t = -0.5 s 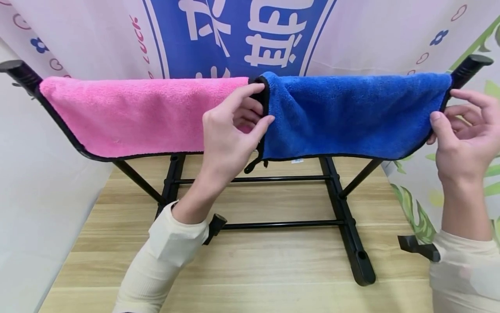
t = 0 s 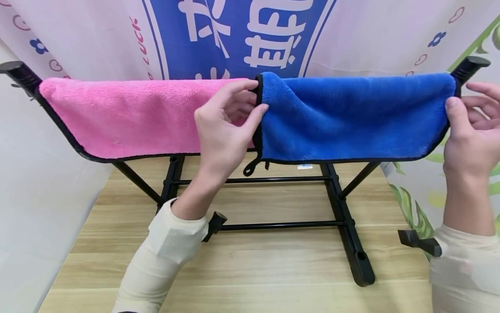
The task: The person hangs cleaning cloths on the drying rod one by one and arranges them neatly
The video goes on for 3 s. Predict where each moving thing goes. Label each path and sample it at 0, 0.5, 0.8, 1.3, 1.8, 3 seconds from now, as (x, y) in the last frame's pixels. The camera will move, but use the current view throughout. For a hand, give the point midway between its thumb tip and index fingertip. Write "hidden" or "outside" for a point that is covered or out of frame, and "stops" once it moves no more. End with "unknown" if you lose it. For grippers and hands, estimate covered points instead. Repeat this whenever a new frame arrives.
left hand: (256, 96) (250, 95) (252, 107) (253, 114) (247, 116) (249, 129)
right hand: (452, 89) (455, 85) (453, 96) (443, 102) (438, 105) (405, 137)

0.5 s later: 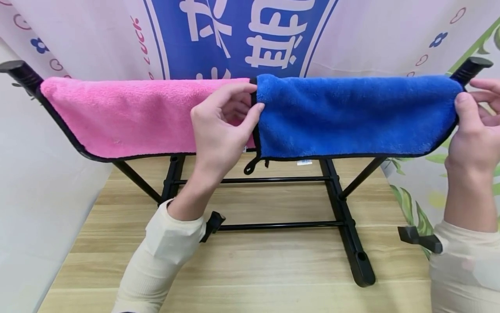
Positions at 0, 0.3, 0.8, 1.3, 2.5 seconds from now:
left hand: (252, 95) (253, 106) (254, 114) (248, 116) (250, 129)
right hand: (456, 85) (454, 96) (445, 103) (440, 106) (406, 138)

